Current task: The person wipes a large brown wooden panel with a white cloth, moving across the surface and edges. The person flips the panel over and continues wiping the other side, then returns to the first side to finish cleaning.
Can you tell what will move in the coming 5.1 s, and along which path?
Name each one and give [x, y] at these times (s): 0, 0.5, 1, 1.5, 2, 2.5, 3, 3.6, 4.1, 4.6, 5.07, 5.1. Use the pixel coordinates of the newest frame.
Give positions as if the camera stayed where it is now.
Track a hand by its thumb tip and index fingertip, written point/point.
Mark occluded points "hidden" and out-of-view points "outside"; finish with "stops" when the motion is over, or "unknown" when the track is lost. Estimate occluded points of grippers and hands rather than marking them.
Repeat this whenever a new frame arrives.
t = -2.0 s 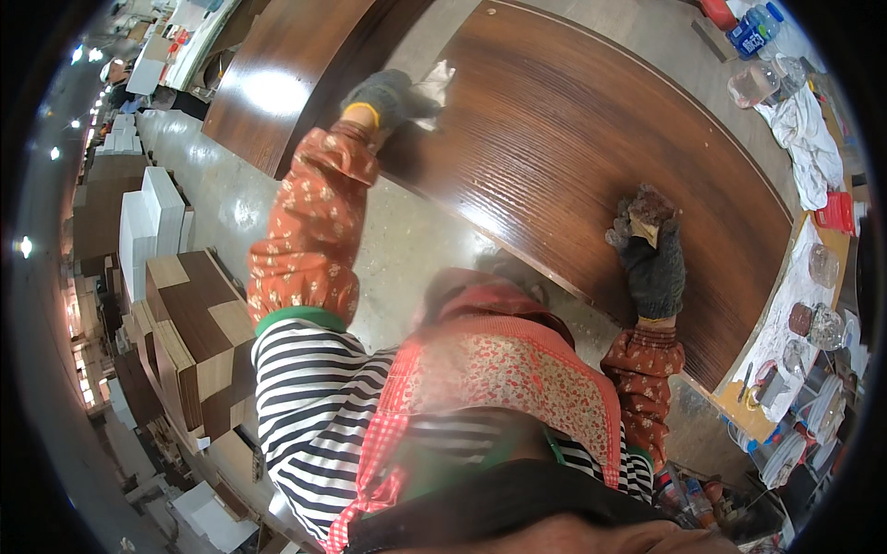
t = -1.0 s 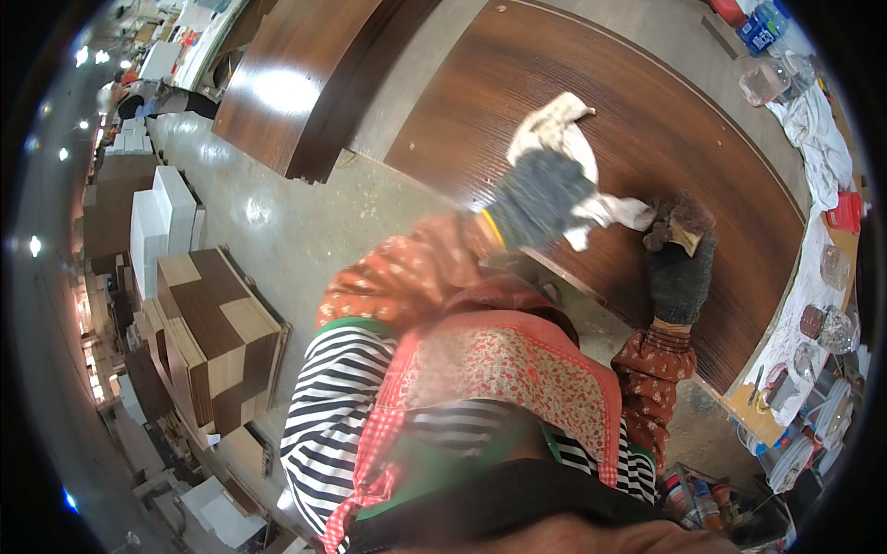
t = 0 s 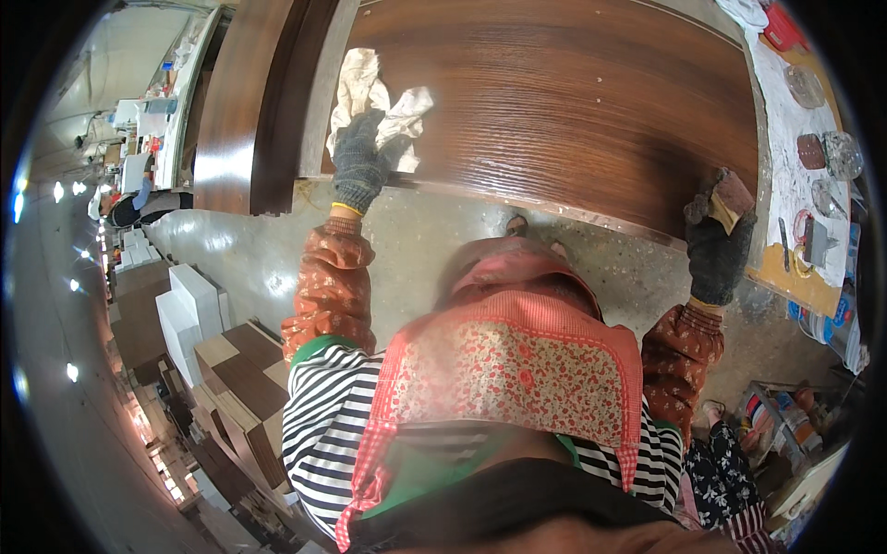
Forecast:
white wiping cloth: [374, 104] [680, 166] [597, 73] [411, 54] [421, 52] [416, 54] [358, 63] [364, 64] [366, 64] [363, 65] stops
small brown sanding block: [729, 199] [736, 238] [713, 307] [709, 248] [662, 221] [660, 217] [642, 216] [582, 205] [550, 185] [485, 179] [474, 175] [453, 172]
left hand: [406, 138]/[382, 109] [649, 245]/[675, 211] [565, 123]/[580, 89] [410, 87]/[403, 61] [431, 85]/[414, 64] [424, 85]/[414, 59] [350, 100]/[347, 72] [362, 101]/[359, 73] [364, 98]/[360, 70] [365, 100]/[361, 73] [376, 103]/[373, 76] [378, 104]/[374, 76]
right hand: [752, 218]/[723, 178] [764, 264]/[738, 216] [734, 327]/[746, 311] [720, 266]/[748, 258] [667, 254]/[690, 234] [661, 241]/[692, 228] [617, 234]/[646, 230] [531, 212]/[558, 202] [507, 204]/[521, 182] [445, 195]/[456, 177] [417, 190]/[423, 185] [407, 188]/[413, 183]

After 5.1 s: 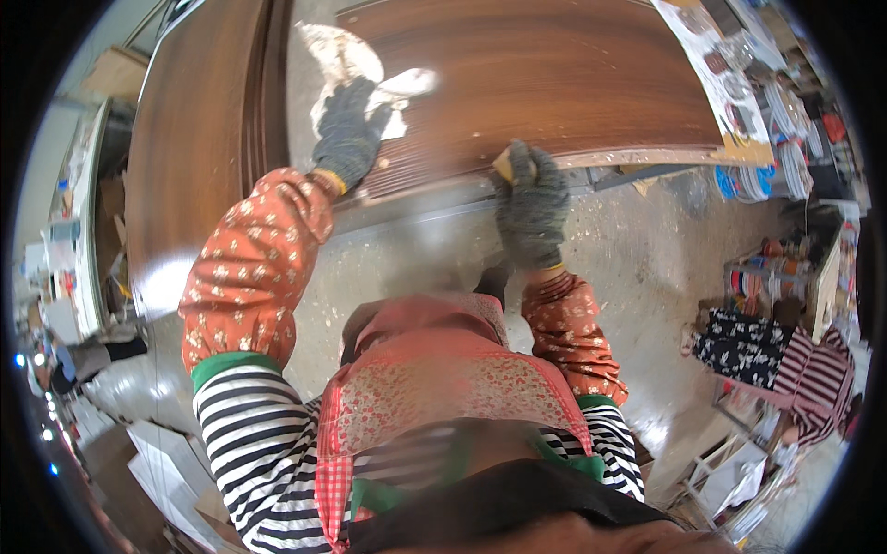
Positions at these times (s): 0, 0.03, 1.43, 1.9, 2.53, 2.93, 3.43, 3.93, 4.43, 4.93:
white wiping cloth: [360, 72] [356, 71] [463, 80] [691, 93] [363, 107] [531, 78] [298, 161] [496, 81] [450, 111] [658, 96]
small brown sanding block: [506, 165] [483, 168] [660, 125] [725, 209] [704, 63] stops
left hand: [384, 110]/[370, 82] [387, 111]/[372, 82] [488, 145]/[493, 105] [702, 152]/[706, 122] [404, 141]/[372, 121] [582, 115]/[562, 81] [331, 153]/[298, 160] [559, 114]/[543, 92] [501, 146]/[483, 115] [686, 144]/[685, 130]
right hand: [493, 179]/[499, 172] [481, 179]/[487, 172] [666, 136]/[671, 120] [721, 200]/[733, 193] [677, 78]/[689, 58] [669, 81]/[675, 65] [675, 84]/[679, 69] [673, 85]/[678, 70] [671, 83]/[675, 69] [668, 81]/[671, 67]

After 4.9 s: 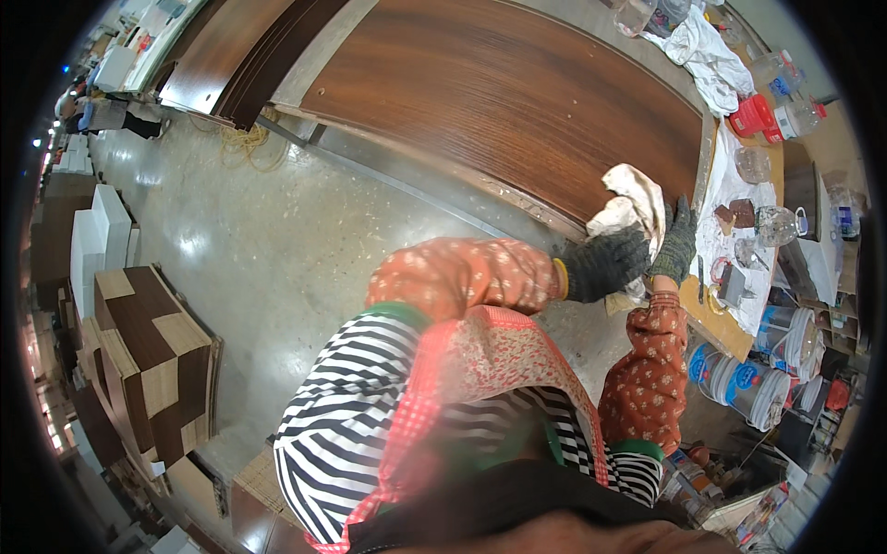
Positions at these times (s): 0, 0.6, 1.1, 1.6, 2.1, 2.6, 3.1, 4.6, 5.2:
white wiping cloth: [629, 208] [618, 184] [566, 148] [536, 137] [605, 185] [671, 235] [654, 205] [643, 140] [653, 110]
left hand: [627, 274]/[637, 259] [628, 204]/[634, 206] [526, 91]/[539, 81] [521, 104]/[536, 101] [520, 107]/[536, 105] [503, 100]/[526, 98] [496, 87]/[514, 80] [622, 135]/[626, 127] [652, 115]/[655, 87]
right hand: [664, 207]/[682, 198] [612, 220]/[636, 200] [520, 156]/[541, 136] [562, 199]/[572, 174] [573, 171]/[604, 168] [657, 242]/[682, 243] [633, 204]/[653, 192] [647, 161]/[669, 134] [663, 120]/[641, 89]

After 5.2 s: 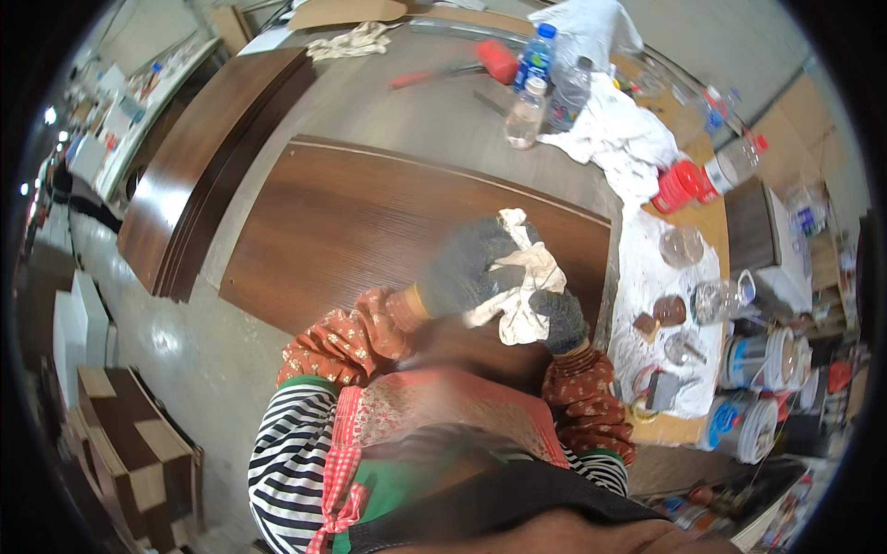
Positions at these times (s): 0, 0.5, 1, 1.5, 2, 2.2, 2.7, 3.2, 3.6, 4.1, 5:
white wiping cloth: [523, 280] [552, 40] [561, 113] [530, 206] [593, 136] [572, 85] [602, 139] [598, 442] [548, 367] [569, 373] [581, 372]
clear bottle with pinkish liquid: [525, 115] [525, 115] [532, 137] [481, 198] [528, 152] [545, 130] [535, 130] stops
left hand: [522, 285]/[528, 246] [479, 246]/[472, 226] [483, 246]/[481, 234] [496, 220]/[457, 161] [431, 228]/[407, 186] [401, 257]/[389, 222] [419, 252]/[415, 212] [463, 249]/[480, 222] [431, 295]/[461, 280] [419, 298]/[452, 291] [410, 289]/[445, 288]
right hand: [529, 296]/[509, 256] [560, 66]/[546, 31] [561, 120]/[561, 105] [513, 248]/[517, 227] [578, 142]/[582, 132] [564, 97]/[564, 87] [607, 163]/[612, 135] [575, 436]/[601, 431] [515, 367]/[539, 358] [532, 373]/[551, 369] [563, 371]/[580, 363]

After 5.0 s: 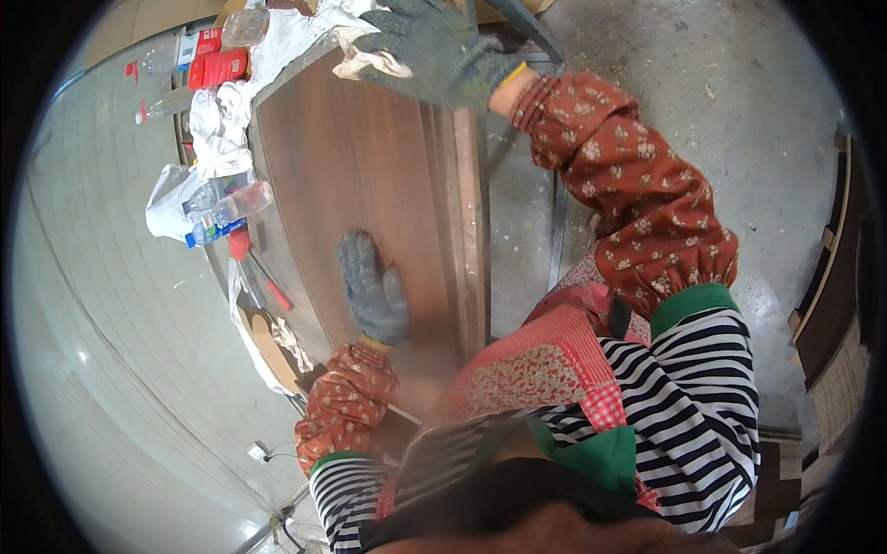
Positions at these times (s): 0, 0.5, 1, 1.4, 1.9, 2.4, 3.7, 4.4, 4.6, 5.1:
white wiping cloth: [360, 42] [373, 146] [388, 223] [398, 174] [396, 254] [423, 362] [430, 395] [362, 101] [369, 47] outside
left hand: [389, 271]/[365, 240] [391, 268]/[367, 237] [393, 259]/[368, 229] [405, 378]/[382, 363] [400, 388]/[389, 389] [401, 381]/[386, 381] [400, 365]/[379, 365] [401, 373]/[381, 372] [405, 377]/[385, 375] [411, 384]/[388, 383]
right hand: [375, 63]/[347, 54] [404, 205]/[377, 203] [413, 299]/[384, 281] [420, 206]/[389, 182] [434, 300]/[404, 292] [452, 401]/[431, 395] [447, 420]/[428, 409] [392, 146]/[372, 118] [407, 88]/[382, 72] [329, 17]/outside

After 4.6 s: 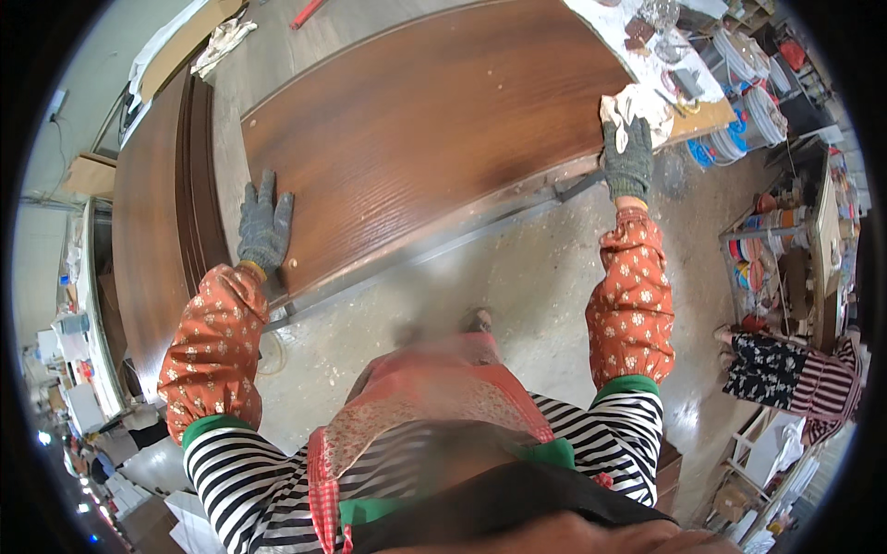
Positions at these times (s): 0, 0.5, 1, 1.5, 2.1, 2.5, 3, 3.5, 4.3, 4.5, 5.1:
white wiping cloth: [636, 112] [685, 105] [539, 39] outside outside [581, 25] [633, 85] [626, 86] [672, 281] [630, 228] [609, 254]
large brown wooden panel: [430, 138] [430, 138] [430, 138] [430, 138] [447, 136] [452, 146] [473, 154] [473, 151] [453, 215] [469, 228] [447, 214]
left hand: [288, 198]/[268, 173] [286, 210]/[265, 181] [290, 222]/[268, 194] [342, 207]/[306, 190] [501, 220]/[497, 227] [526, 227]/[503, 224] [485, 251]/[474, 235] [585, 275]/[569, 262] [530, 363]/[524, 358] [514, 379]/[505, 375] [413, 415]/[410, 398]
right hand: [604, 133]/[613, 115] [665, 98]/[673, 92] [535, 69]/[526, 53] [529, 4]/outside [535, 8]/[537, 2] [575, 29]/[582, 28] [624, 98]/[628, 77] [620, 103]/[621, 79] [670, 274]/[648, 275] [623, 208]/[606, 215] [589, 231]/[587, 237]

